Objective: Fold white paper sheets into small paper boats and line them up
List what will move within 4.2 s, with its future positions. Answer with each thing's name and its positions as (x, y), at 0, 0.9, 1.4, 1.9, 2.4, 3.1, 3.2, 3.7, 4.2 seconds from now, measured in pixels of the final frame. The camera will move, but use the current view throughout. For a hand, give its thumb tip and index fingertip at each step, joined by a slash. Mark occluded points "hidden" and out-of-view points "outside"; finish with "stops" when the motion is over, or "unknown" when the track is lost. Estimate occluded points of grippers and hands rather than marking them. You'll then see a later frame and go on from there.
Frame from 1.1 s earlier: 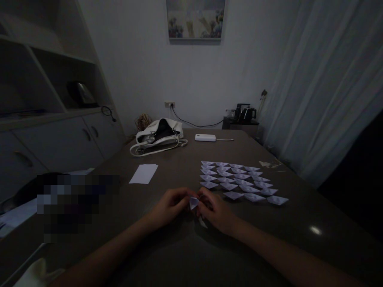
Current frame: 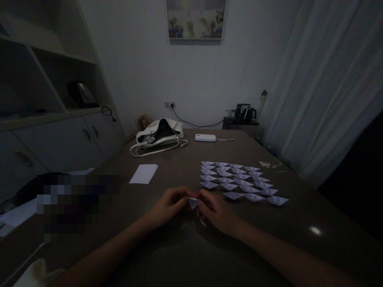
left hand: (192, 198)/(196, 200) (194, 200)/(198, 203) (193, 201)/(199, 203) (195, 201)/(198, 195) (197, 201)/(194, 205) (194, 198)/(193, 201) (195, 199)/(193, 202) (197, 201)/(194, 204) (198, 205)/(194, 213)

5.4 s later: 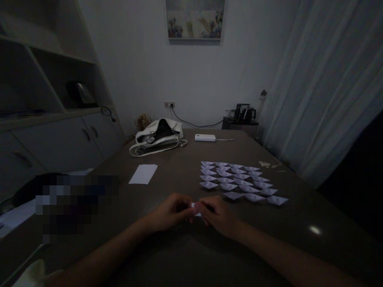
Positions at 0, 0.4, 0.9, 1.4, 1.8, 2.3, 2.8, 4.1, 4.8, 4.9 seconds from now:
folded white paper boat: (196, 209) (195, 204) (197, 202) (197, 211) (199, 220) (200, 221) (198, 205) (197, 201) stops
left hand: (199, 211)/(195, 218) (198, 206)/(193, 214) (199, 207)/(195, 214) (198, 215)/(194, 220) (199, 223)/(199, 226) (200, 222)/(199, 226) (199, 211)/(193, 216) (199, 206)/(195, 213) stops
right hand: (195, 203)/(200, 221) (195, 202)/(197, 218) (197, 199)/(203, 215) (193, 208)/(200, 223) (193, 212)/(196, 230) (193, 211)/(197, 228) (193, 208)/(196, 223) (194, 203)/(200, 222) (195, 206)/(200, 223) (194, 207)/(200, 224)

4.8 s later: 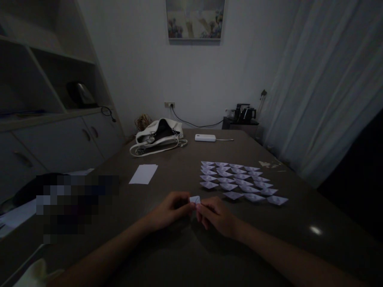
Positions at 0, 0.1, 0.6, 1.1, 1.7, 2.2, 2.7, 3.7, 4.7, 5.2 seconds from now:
left hand: (197, 205)/(194, 212) (197, 204)/(194, 213) (196, 202)/(194, 204) (196, 204)/(193, 205) (197, 205)/(194, 207) (198, 207)/(195, 209) (195, 201)/(192, 204) (194, 199)/(191, 202) (194, 198)/(193, 201) (196, 203)/(194, 204)
right hand: (195, 205)/(200, 223) (194, 207)/(200, 223) (195, 208)/(199, 219) (197, 203)/(196, 204) (197, 206)/(197, 206) (198, 207)/(198, 209) (195, 204)/(198, 206) (195, 209)/(200, 213) (196, 202)/(197, 203) (198, 201)/(197, 201)

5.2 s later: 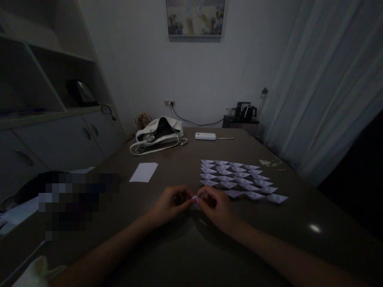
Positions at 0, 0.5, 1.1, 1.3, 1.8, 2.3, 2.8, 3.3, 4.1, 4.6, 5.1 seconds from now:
right hand: (198, 199)/(197, 199) (197, 201)/(197, 202) (198, 201)/(199, 204) (197, 203)/(198, 205) (199, 206)/(199, 208) (199, 207)/(200, 210) (200, 201)/(201, 204) (201, 196)/(202, 198) (203, 194)/(205, 196) (202, 196)/(204, 199) (203, 197)/(201, 197)

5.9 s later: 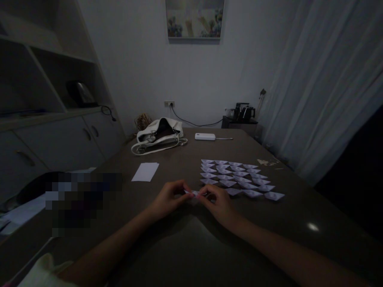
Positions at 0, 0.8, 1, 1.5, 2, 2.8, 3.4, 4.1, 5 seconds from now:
folded white paper boat: (194, 195) (194, 196) (193, 196) (193, 195) (194, 196) (197, 196) (199, 198) (200, 203) (199, 204)
left hand: (194, 195)/(191, 196) (195, 195)/(195, 193) (197, 198)/(194, 198) (195, 193)/(190, 200) (194, 194)/(190, 199) (195, 196)/(191, 201) (198, 200)/(194, 202) (198, 207)/(194, 207) (197, 207)/(195, 210)
right hand: (197, 196)/(199, 198) (197, 195)/(199, 203) (197, 195)/(199, 203) (199, 191)/(199, 202) (196, 197)/(197, 203) (197, 197)/(201, 205) (198, 199)/(203, 210) (197, 205)/(201, 215) (196, 203)/(199, 218)

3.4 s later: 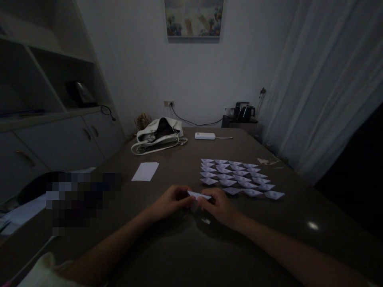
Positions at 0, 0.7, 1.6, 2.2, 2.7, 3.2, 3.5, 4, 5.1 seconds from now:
left hand: (197, 199)/(194, 202) (197, 207)/(194, 206) (197, 206)/(195, 210) (193, 196)/(190, 205) (195, 194)/(192, 201) (194, 193)/(189, 203) (196, 197)/(191, 204) stops
right hand: (197, 198)/(202, 209) (197, 204)/(201, 215) (195, 202)/(199, 217) (196, 197)/(198, 213) (199, 191)/(199, 209) (203, 189)/(197, 210) (203, 188)/(194, 208) (198, 194)/(195, 208) (204, 188)/(195, 211)

